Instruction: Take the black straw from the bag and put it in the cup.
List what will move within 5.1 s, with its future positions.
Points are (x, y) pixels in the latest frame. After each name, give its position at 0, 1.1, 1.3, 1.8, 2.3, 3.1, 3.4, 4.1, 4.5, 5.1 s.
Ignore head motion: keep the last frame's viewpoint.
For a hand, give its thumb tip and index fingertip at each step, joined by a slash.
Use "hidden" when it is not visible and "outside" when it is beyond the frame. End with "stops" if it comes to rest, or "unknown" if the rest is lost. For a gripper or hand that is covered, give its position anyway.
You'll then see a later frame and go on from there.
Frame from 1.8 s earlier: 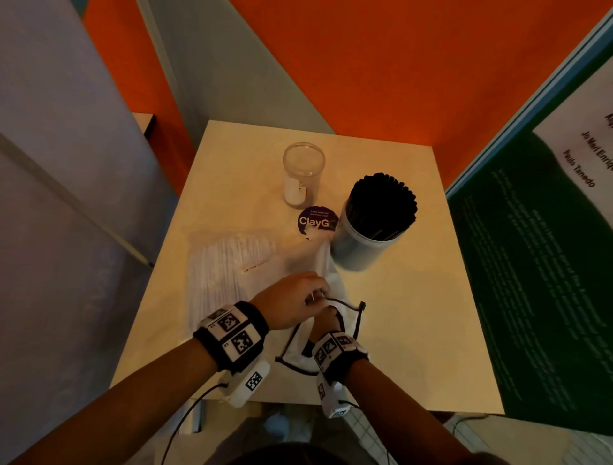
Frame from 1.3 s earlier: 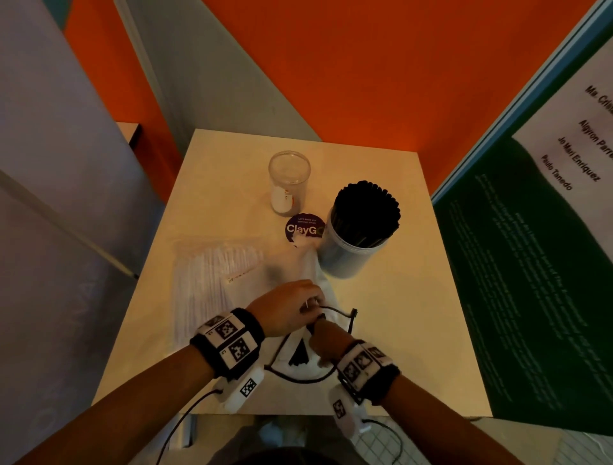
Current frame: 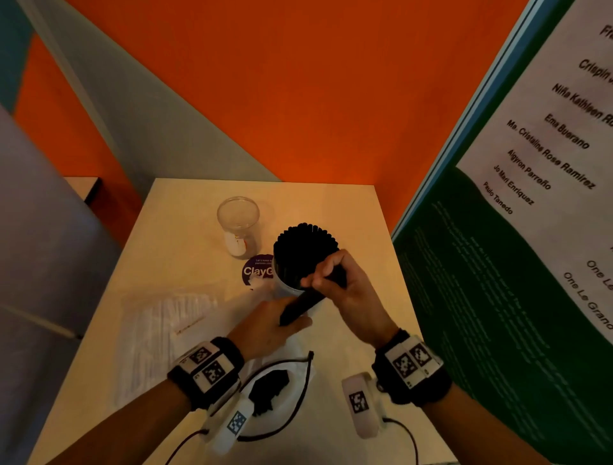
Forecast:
black-rimmed zip bag: (255, 369) (255, 369) (255, 369) (255, 369) (255, 369) (256, 349) (251, 355) (251, 356) (247, 356) (261, 356)
bunch of black straws: hidden hidden hidden hidden hidden (284, 362) (286, 371) (277, 380) (327, 329) (305, 284)
left hand: (310, 318)/(305, 314) (300, 299)/(274, 233) (305, 295)/(287, 223) (303, 288)/(294, 223) (293, 289)/(271, 228) (269, 355)/(266, 355) (261, 368)/(258, 365) (269, 371)/(272, 361) (330, 366)/(328, 323) (292, 300)/(292, 301)
right hand: (317, 280)/(324, 273) (309, 279)/(338, 219) (307, 293)/(326, 227) (306, 287)/(317, 228) (312, 282)/(332, 236) (257, 385)/(263, 388) (257, 385)/(273, 364) (290, 393)/(290, 385) (345, 319)/(338, 314) (326, 259)/(329, 245)

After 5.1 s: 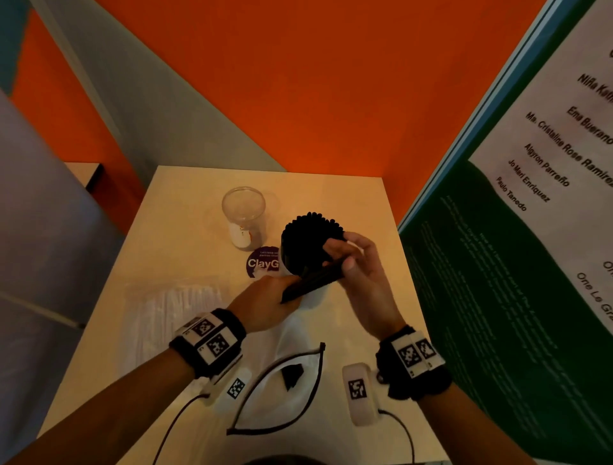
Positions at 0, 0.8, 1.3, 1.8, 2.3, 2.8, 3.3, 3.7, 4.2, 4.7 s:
black-rimmed zip bag: (266, 352) (266, 352) (266, 352) (256, 344) (251, 349) (260, 347) (262, 344) (273, 351) stops
bunch of black straws: (314, 280) (334, 235) hidden hidden hidden hidden hidden hidden hidden hidden
bunch of black straws: (292, 375) (292, 375) (292, 375) (288, 374) (283, 373) (279, 372) (350, 324) (332, 297) (333, 261) (335, 226)
left hand: (300, 296)/(300, 297) (291, 292)/(302, 265) (304, 320)/(304, 280) (273, 357)/(271, 359) (264, 365)/(264, 367) (272, 361)/(273, 363) (343, 352)/(339, 302) (305, 312)/(303, 307) (325, 302)/(319, 283) (291, 292)/(300, 268)
right hand: (339, 255)/(341, 241) (325, 231)/(330, 200) (325, 296)/(313, 292) (280, 364)/(280, 364) (272, 369)/(272, 378) (289, 382)/(289, 395) (386, 312)/(374, 306) (374, 244)/(336, 268) (325, 242)/(336, 240) (316, 218)/(321, 215)

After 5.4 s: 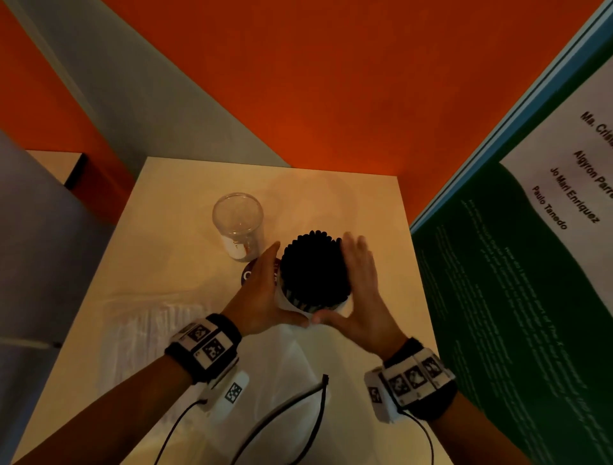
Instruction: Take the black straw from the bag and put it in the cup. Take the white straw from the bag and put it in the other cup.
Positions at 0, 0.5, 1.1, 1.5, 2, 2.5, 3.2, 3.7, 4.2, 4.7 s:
cup of black straws: (314, 280) (316, 272) (317, 277) (315, 278) (315, 278) (315, 278) (348, 252) (349, 280) stops
clear plastic cup: (239, 226) (239, 226) (239, 226) (239, 226) (239, 226) (239, 226) (239, 226) (240, 224) (233, 279) (227, 282)
black-rimmed zip bag: (268, 383) (268, 383) (268, 383) (268, 383) (257, 383) (279, 378) (317, 343) (324, 337) stops
clear bag of white straws: (148, 350) (148, 350) (148, 350) (148, 350) (148, 350) (148, 350) (148, 350) (148, 350) (148, 350) (159, 380)
left hand: (312, 320)/(279, 241) (310, 305)/(293, 229) (307, 307)/(290, 236) (295, 320)/(281, 263) (239, 432)/(243, 384) (236, 417)/(246, 370) (284, 372)/(297, 326) (237, 258)/(243, 230) (213, 303)/(219, 291) (146, 309)/(148, 287)
right hand: (310, 313)/(341, 241) (319, 301)/(341, 236) (322, 315)/(347, 246) (313, 316)/(341, 251) (279, 381)/(297, 357) (321, 360)/(328, 329) (370, 292)/(368, 278) (365, 321)/(378, 310) (275, 363)/(287, 348) (251, 413)/(256, 404)

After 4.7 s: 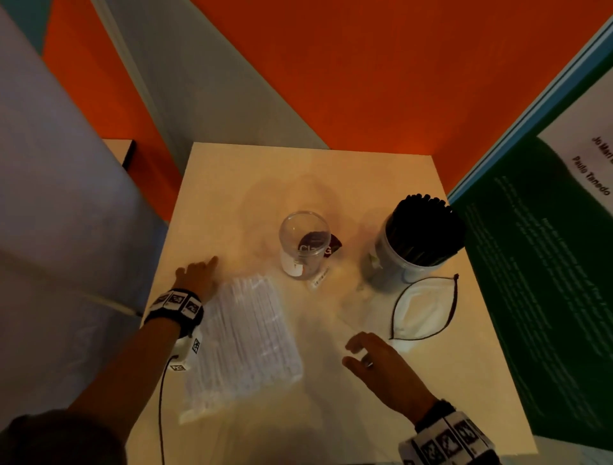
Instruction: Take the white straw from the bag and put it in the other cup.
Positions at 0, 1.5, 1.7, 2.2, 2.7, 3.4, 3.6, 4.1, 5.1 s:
clear bag of white straws: (239, 340) (265, 362) (258, 363) (199, 365) (232, 366) (260, 349) (265, 347) (267, 349) (267, 343)
left hand: (217, 279)/(215, 260) (160, 326)/(179, 314) (184, 296)/(216, 285) (195, 318)/(184, 320) (244, 340)/(241, 329) (252, 355)/(254, 337) (254, 358)/(262, 341) (275, 351)/(267, 342) (332, 348)/(325, 313)
right hand: (342, 361)/(344, 352) (341, 301)/(341, 279) (271, 334)/(265, 323) (210, 315)/(201, 313) (303, 335)/(313, 321) (291, 403)/(298, 318) (298, 388)/(304, 318) (291, 343)/(284, 328) (352, 317)/(345, 308)

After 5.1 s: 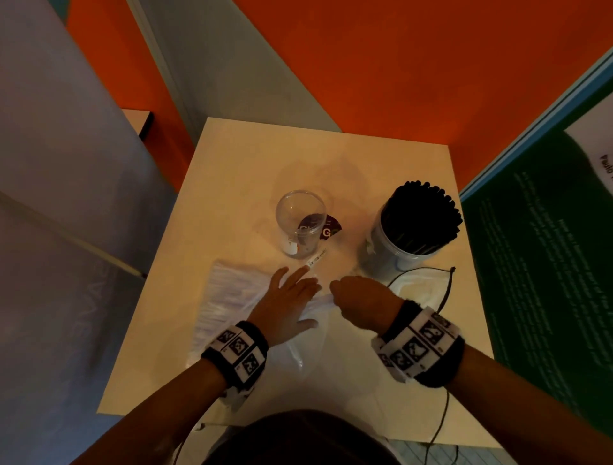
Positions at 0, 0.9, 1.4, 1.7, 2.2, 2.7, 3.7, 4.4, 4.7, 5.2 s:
clear bag of white straws: (254, 312) (272, 315) (272, 315) (272, 315) (244, 322) (240, 335) (236, 331) (259, 325) stops
bunch of white straws: (326, 298) (335, 200) (309, 215) (293, 224) (293, 224) (293, 224) (293, 224) (293, 224) hidden hidden
bunch of white straws: hidden hidden hidden hidden hidden hidden (347, 309) (329, 250) (325, 199) (296, 226)
left hand: (316, 324)/(314, 290) (311, 252)/(301, 219) (276, 247)/(278, 234) (284, 273)/(271, 252) (278, 312)/(280, 291) (277, 324)/(277, 302) (337, 318)/(335, 305) (330, 266)/(339, 271) (305, 240)/(293, 222) (289, 240)/(274, 228)
right hand: (337, 296)/(332, 287) (350, 169)/(362, 151) (323, 178)/(327, 167) (344, 211)/(338, 203) (278, 318)/(278, 297) (280, 328)/(278, 325) (369, 316)/(374, 315) (319, 253)/(320, 235) (341, 171)/(350, 156) (314, 197)/(314, 179)

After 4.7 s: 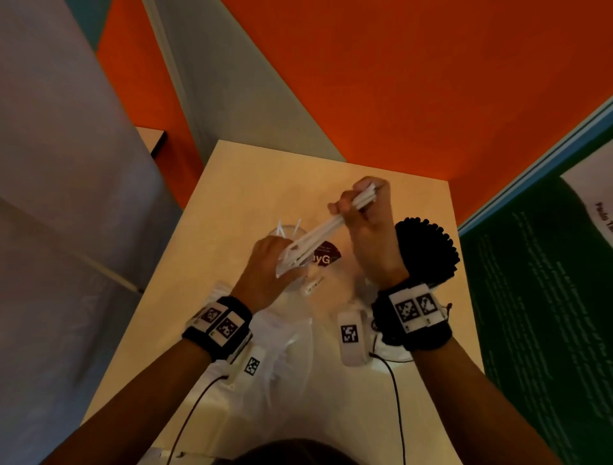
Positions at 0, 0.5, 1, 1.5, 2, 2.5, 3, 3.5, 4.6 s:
clear bag of white straws: (263, 355) (263, 355) (263, 355) (263, 355) (263, 355) (229, 352) (246, 342) stops
bunch of white straws: (326, 230) (296, 253) (296, 253) (296, 253) (296, 253) (296, 253) (296, 253) hidden hidden
bunch of white straws: hidden hidden hidden hidden (296, 356) (347, 335) (321, 303) (324, 220) (281, 238)
left hand: (304, 268)/(293, 249) (288, 266)/(274, 253) (286, 266)/(275, 254) (286, 265)/(274, 253) (295, 306)/(277, 262) (336, 341)/(339, 334) (326, 309)/(328, 316) (299, 275)/(273, 227) (291, 268)/(270, 231)
right hand: (343, 205)/(352, 193) (315, 227)/(317, 210) (277, 360)/(277, 350) (281, 365)/(279, 346) (306, 362)/(308, 353) (359, 331)/(370, 334) (343, 256)/(323, 257) (345, 190)/(356, 179) (285, 220)/(278, 214)

